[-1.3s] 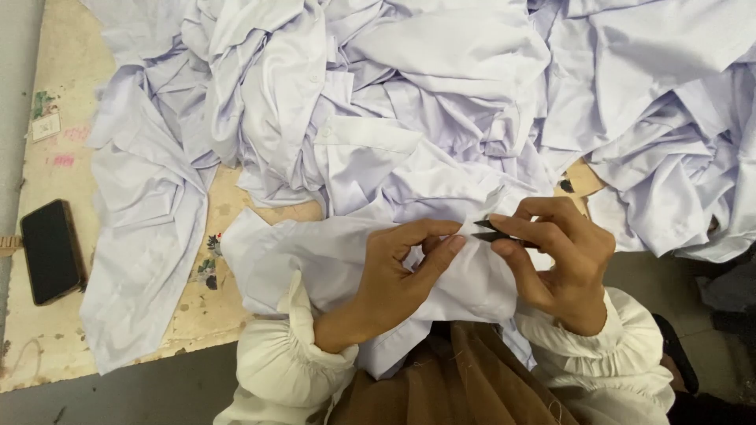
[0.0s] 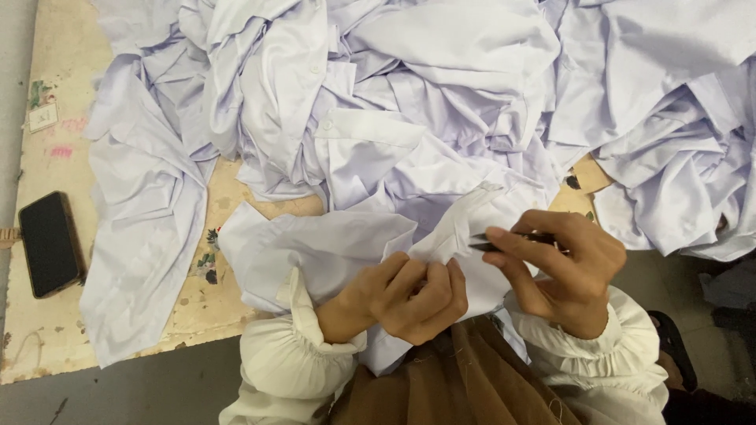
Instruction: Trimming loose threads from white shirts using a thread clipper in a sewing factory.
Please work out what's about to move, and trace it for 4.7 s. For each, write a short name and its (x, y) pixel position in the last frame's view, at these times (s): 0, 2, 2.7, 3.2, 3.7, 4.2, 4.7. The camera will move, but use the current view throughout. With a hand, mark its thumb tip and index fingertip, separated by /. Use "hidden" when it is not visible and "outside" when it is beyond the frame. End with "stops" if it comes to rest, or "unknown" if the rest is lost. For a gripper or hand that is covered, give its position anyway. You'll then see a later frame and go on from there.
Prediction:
black thread clipper: (502, 242) (625, 216) (577, 309) (530, 343) (522, 352) (626, 395) (579, 341)
white shirt: (396, 230) (323, 153) (366, 224) (368, 236) (367, 238) (361, 230) (360, 231)
left hand: (442, 276)/(453, 272) (130, 246)/(102, 226) (469, 294)/(463, 265) (486, 328)/(471, 294) (495, 325)/(478, 302) (488, 322)/(467, 297) (480, 313)/(456, 288)
right hand: (485, 250)/(493, 232) (599, 181)/(594, 187) (540, 284)/(538, 273) (514, 300)/(504, 311) (499, 311)/(493, 316) (597, 405)/(580, 401) (555, 358)/(540, 334)

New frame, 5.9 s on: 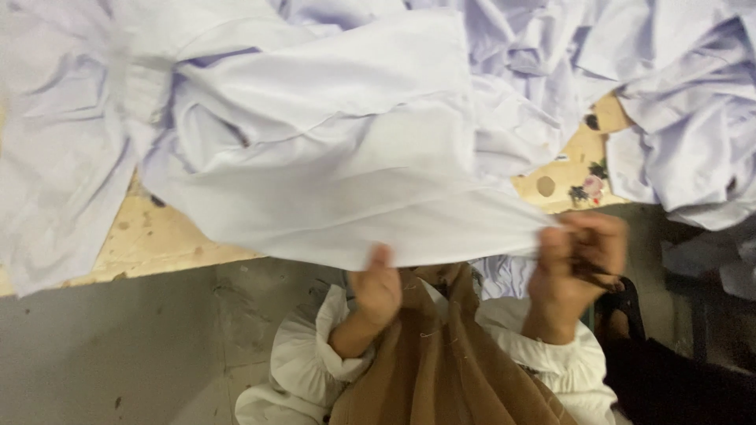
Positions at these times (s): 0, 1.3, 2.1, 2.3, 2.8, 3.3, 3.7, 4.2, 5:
black thread clipper: (591, 272) (468, 281) (450, 263) (432, 264) (418, 261) (452, 243) (483, 265) (428, 272) (390, 258)
white shirt: (343, 153) (317, 176) (317, 178) (320, 179) stops
left hand: (386, 258)/(368, 237) (347, 252)/(294, 208) (365, 260)/(345, 226) (370, 263)/(352, 230) (370, 262)/(361, 234) (342, 256)/(332, 214) (312, 272)/(315, 207) (354, 257)/(342, 216) (357, 271)/(345, 231)
right hand: (546, 229)/(570, 223) (423, 239)/(431, 228) (439, 293)/(437, 245) (411, 272)/(413, 250) (399, 263)/(399, 248) (402, 270)/(414, 242) (439, 247)/(440, 239) (382, 250)/(379, 255) (385, 259)/(378, 239)

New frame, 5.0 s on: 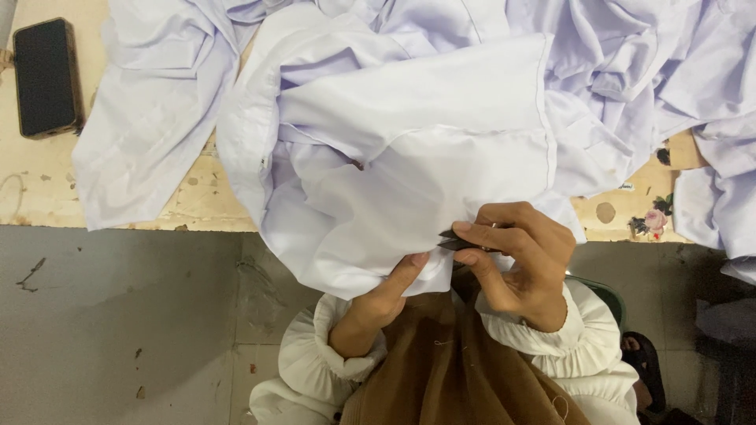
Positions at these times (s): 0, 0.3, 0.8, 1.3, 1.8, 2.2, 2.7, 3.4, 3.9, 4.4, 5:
black thread clipper: (465, 242) (536, 226) (581, 136) (750, 138) (517, 200) (554, 188) (566, 196) (515, 176) (495, 218) (495, 223) (466, 212)
white shirt: (396, 163) (393, 164) (379, 160) (453, 148) (478, 144) (477, 152) (468, 148) (462, 144) (457, 151) (452, 154) (451, 158)
left hand: (419, 254)/(414, 214) (424, 265)/(428, 242) (338, 332)/(359, 320) (330, 89)/(310, 122) (466, 161)/(440, 69) (461, 188)/(436, 116) (446, 189)/(445, 196) (439, 190)/(446, 172) (432, 200)/(428, 201) (416, 200)/(422, 203) (424, 215)/(424, 217)
right hand: (460, 242)/(455, 222) (508, 226)/(522, 201) (550, 129)/(548, 113) (725, 101)/(732, 114) (509, 189)/(513, 154) (529, 156)/(532, 158) (518, 173)/(536, 157) (458, 165)/(455, 167) (452, 219)/(460, 207) (455, 197)/(462, 194) (456, 210)/(456, 203)

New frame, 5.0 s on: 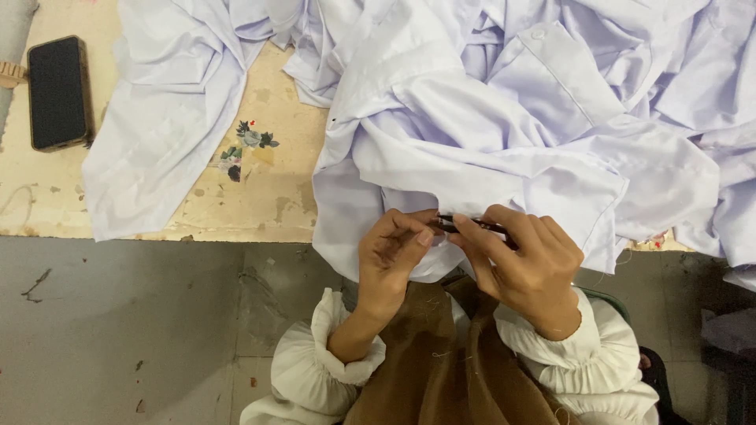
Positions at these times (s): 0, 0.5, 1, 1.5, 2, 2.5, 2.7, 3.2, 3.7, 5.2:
black thread clipper: (470, 227) (496, 229) (549, 192) (534, 247) (510, 261) (490, 273) (599, 354) (532, 249) (530, 244) (716, 345)
white shirt: (455, 175) (451, 176) (453, 188) (471, 190) (490, 200) (504, 192) (498, 192) (499, 187) (502, 186) (478, 199)
left hand: (429, 229)/(429, 232) (438, 250)/(436, 225) (357, 127)/(372, 132) (352, 130)/(425, 150) (408, 152)/(463, 171) (451, 115)/(428, 168) (431, 104)/(415, 162) (437, 100)/(419, 157) (432, 98)/(418, 156) (343, 104)/(344, 123)
right hand: (460, 225)/(460, 218) (452, 225)/(472, 207) (526, 160)/(537, 171) (494, 210)/(501, 184) (676, 349)/(702, 354) (468, 241)/(473, 235) (558, 349)/(525, 320) (503, 243)/(516, 244) (516, 243)/(513, 242) (672, 330)/(644, 324)

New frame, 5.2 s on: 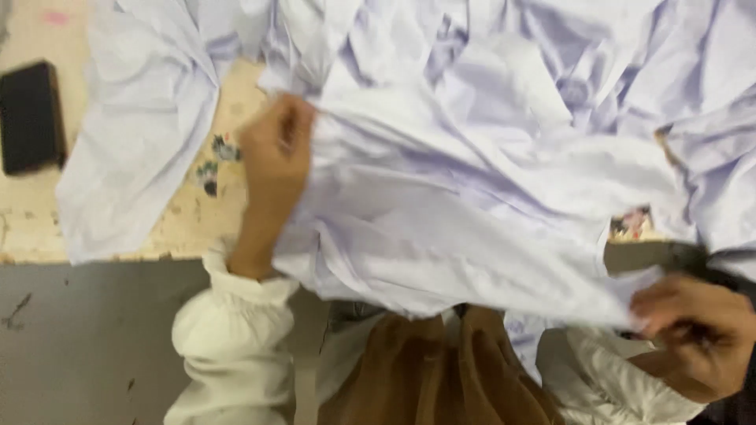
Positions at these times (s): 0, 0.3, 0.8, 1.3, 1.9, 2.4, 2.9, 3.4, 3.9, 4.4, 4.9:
black thread clipper: (699, 334) (544, 250) (682, 82) (553, 110) (591, 126) (493, 243) (479, 271) (481, 259) (472, 265) (494, 258) (523, 191)
white shirt: (455, 201) (416, 209) (440, 170) (415, 175) (415, 179) (422, 182) (424, 192) (424, 190) (422, 192) (421, 192) (425, 199)
left hand: (313, 112)/(316, 131) (324, 150)/(288, 113) (261, 80)/(253, 67) (284, 99)/(250, 50) (384, 262)/(405, 257) (400, 270)/(398, 258) (433, 277)/(423, 257) (429, 284)/(416, 263) (436, 281)/(421, 260) (431, 287)/(421, 272) (363, 184)/(333, 132)
right hand: (655, 322)/(629, 317) (540, 252)/(544, 209) (655, 74)/(658, 66) (544, 90)/(535, 88) (561, 109)/(551, 116) (464, 234)/(458, 224) (433, 266)/(436, 256) (472, 265)/(472, 246) (464, 263)/(458, 255) (479, 258)/(473, 243) (496, 173)/(499, 174)

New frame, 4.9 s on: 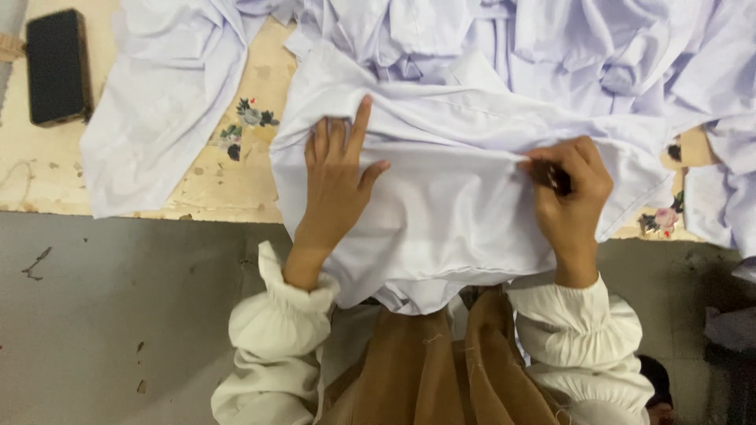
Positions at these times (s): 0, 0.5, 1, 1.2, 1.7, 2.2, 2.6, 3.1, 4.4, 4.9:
black thread clipper: (552, 176) (570, 245) (570, 251) (553, 284) (509, 257) (552, 291) (541, 286) (512, 295) (557, 255) (569, 249)
white shirt: (449, 177) (453, 179) (450, 193) (456, 195) stops
left hand: (387, 157)/(361, 101) (365, 183)/(353, 185) (424, 227)/(415, 210) (438, 240)/(421, 209) (447, 247)/(423, 209) (443, 243)/(422, 210) (424, 221)/(430, 206) (474, 234)/(470, 210) (479, 225)/(483, 239) (492, 221)/(485, 213)
right hand: (525, 156)/(528, 157) (560, 204)/(559, 213) (558, 222)/(550, 227) (518, 268)/(529, 235) (496, 267)/(512, 242) (527, 296)/(552, 277) (544, 246)/(532, 250) (491, 270)/(494, 250) (527, 235)/(526, 242) (547, 231)/(533, 253)

